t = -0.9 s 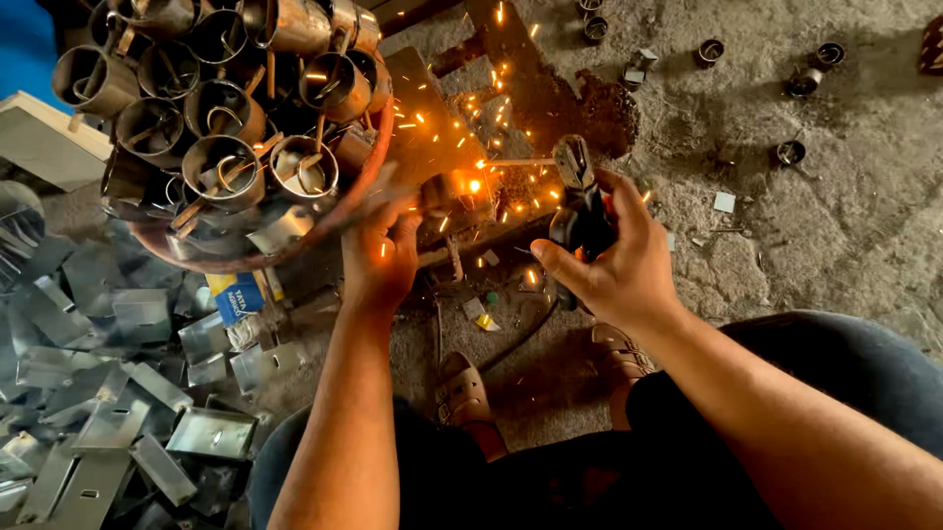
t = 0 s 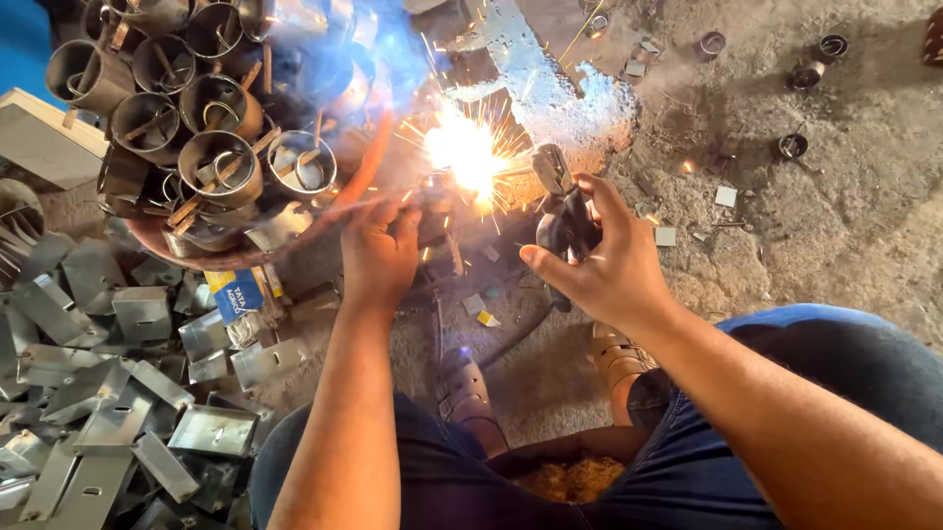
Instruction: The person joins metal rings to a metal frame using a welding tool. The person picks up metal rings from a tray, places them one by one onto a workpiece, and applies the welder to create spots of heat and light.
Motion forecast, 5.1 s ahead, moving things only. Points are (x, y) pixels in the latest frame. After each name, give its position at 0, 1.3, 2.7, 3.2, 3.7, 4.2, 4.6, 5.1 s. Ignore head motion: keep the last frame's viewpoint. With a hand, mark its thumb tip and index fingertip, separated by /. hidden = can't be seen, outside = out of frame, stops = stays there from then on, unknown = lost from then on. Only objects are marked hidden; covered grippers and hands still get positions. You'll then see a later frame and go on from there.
welding electrode holder: (564, 215) (727, 156) (598, 184) (604, 189) (585, 211) (571, 222) (560, 234) (570, 227)
metal ring with rod: (443, 188) (572, 29) hidden hidden hidden hidden hidden hidden
metal ring with rod: hidden hidden (368, 207) (460, 204) (457, 194) stops
left hand: (416, 213)/(414, 194) (513, 45)/(488, 9) (346, 231)/(334, 231) (436, 231)/(432, 222) (418, 224)/(421, 204) (421, 222)/(424, 203) (421, 217)/(427, 202) (419, 218)/(420, 197)
right hand: (528, 253)/(568, 184) (745, 102)/(748, 103) (557, 205)/(586, 187) (561, 213)/(592, 186) (550, 248)/(589, 185) (539, 263)/(582, 188) (527, 271)/(565, 195) (537, 264)/(578, 182)

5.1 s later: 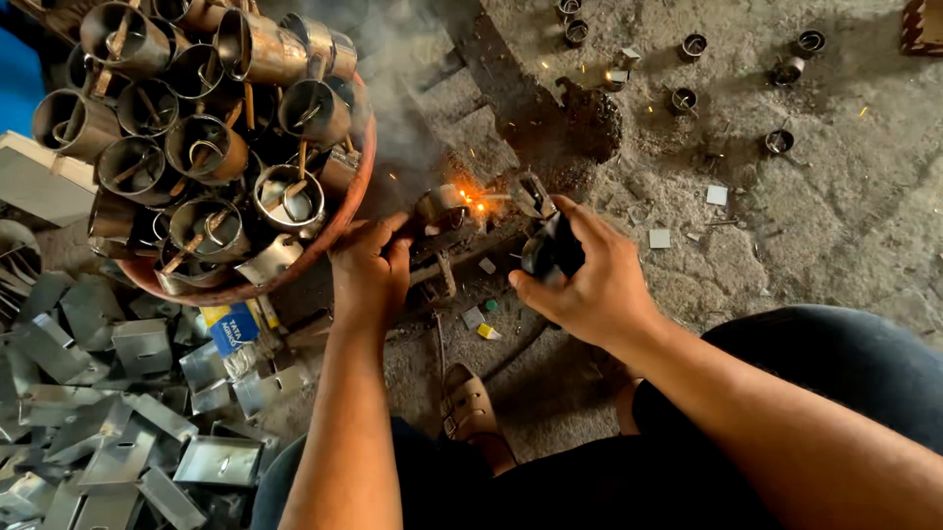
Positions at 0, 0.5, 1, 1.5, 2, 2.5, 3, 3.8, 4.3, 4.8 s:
welding electrode holder: (548, 238) (546, 241) (550, 233) (550, 236) (545, 234) (576, 196) (662, 173) (610, 186) (593, 206) (554, 240)
metal ring with rod: (441, 208) (438, 213) (440, 212) (441, 210) (440, 207) (443, 204) (512, 170) hidden hidden hidden
metal ring with rod: (206, 230) (206, 230) (206, 230) (206, 230) (206, 230) (206, 230) (206, 230) (234, 262) (273, 265) (446, 228)
left hand: (403, 238)/(403, 218) (408, 236)/(412, 217) (410, 235)/(411, 220) (408, 237)/(409, 220) (406, 236)/(408, 218) (410, 239)/(409, 229) (474, 144)/(474, 133) (218, 270)/(206, 277) (268, 302)/(244, 293) (425, 249)/(415, 235)
right hand: (518, 277)/(553, 194) (515, 280)/(556, 200) (513, 274)/(543, 213) (513, 275)/(547, 204) (516, 275)/(550, 199) (528, 239)/(562, 175) (624, 163)/(664, 170) (574, 197)/(599, 179) (553, 225)/(584, 205) (523, 277)/(550, 228)

